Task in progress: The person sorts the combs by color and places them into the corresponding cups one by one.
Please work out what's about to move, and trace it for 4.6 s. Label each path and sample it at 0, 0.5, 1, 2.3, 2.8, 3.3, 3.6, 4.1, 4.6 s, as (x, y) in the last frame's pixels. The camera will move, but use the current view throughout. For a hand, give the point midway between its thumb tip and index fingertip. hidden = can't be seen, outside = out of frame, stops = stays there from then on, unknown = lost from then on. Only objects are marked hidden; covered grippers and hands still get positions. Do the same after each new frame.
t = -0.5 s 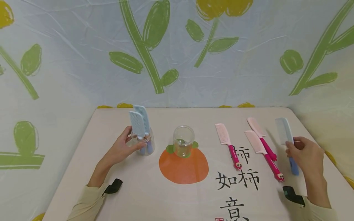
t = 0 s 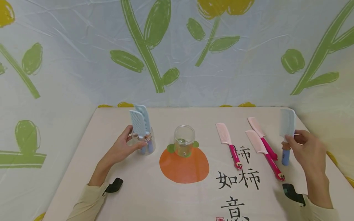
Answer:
light blue comb: (287, 134) (282, 130) (274, 126) (233, 120) (224, 118) (210, 119) (202, 118) (189, 120) (170, 121)
right hand: (297, 134) (293, 128) (285, 123) (242, 120) (231, 119) (218, 120) (209, 121) (196, 123) (177, 123)

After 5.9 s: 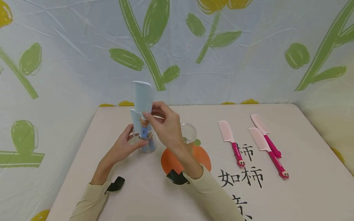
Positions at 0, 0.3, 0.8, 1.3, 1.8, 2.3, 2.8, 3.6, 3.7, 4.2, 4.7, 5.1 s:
light blue comb: (144, 110) (143, 112) (138, 117) (136, 115) (133, 119) (138, 119) (138, 122) (141, 128) (141, 128) (140, 127) (140, 127) (141, 130)
right hand: (151, 111) (150, 112) (145, 117) (142, 117) (139, 122) (145, 120) (144, 123) (148, 128) (148, 128) (148, 130) (148, 130) (149, 134)

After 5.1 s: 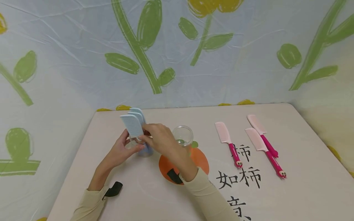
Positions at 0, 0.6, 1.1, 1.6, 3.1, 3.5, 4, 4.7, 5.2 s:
left hand: (145, 136) (146, 136) (146, 137) (146, 137) (140, 144) (140, 149) (144, 157) (164, 159) (174, 155)
right hand: (145, 135) (146, 137) (147, 139) (146, 138) (172, 131) (185, 130) (203, 129) (222, 130) (232, 128)

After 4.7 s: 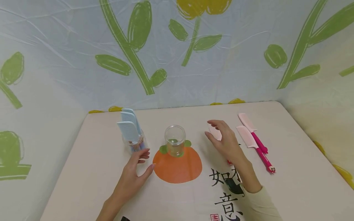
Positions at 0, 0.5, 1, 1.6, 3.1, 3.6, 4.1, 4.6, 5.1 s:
pink comb with magenta handle: (217, 135) (217, 135) (217, 135) (217, 135) (215, 138) (210, 130) (210, 123) (210, 117) (213, 113)
left hand: (157, 158) (167, 154) (173, 148) (176, 143) (182, 140) stops
right hand: (213, 129) (223, 127) (225, 126) (223, 127) (220, 130) (219, 124) (221, 118) (224, 113) (228, 108)

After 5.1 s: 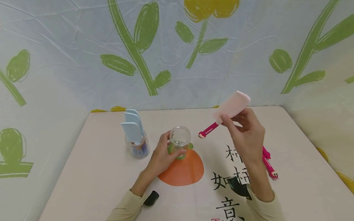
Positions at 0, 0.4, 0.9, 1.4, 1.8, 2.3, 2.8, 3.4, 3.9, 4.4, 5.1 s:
pink comb with magenta handle: (223, 116) (223, 114) (212, 117) (199, 120) (193, 123) (189, 127) (186, 130) (176, 133) stops
right hand: (234, 111) (234, 111) (223, 115) (209, 117) (200, 120) (195, 124) (192, 125) (196, 127) (210, 128) (220, 129) (236, 132)

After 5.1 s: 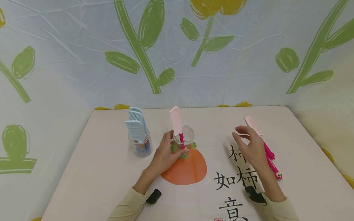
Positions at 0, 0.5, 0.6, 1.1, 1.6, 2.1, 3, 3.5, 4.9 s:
pink comb with magenta handle: (270, 163) (270, 163) (270, 163) (270, 163) (258, 150) (259, 152) (248, 146) (241, 135) (212, 115)
right hand: (241, 131) (252, 134) (254, 134) (262, 138) (266, 145) (264, 149) (255, 146) (249, 135) (227, 116)

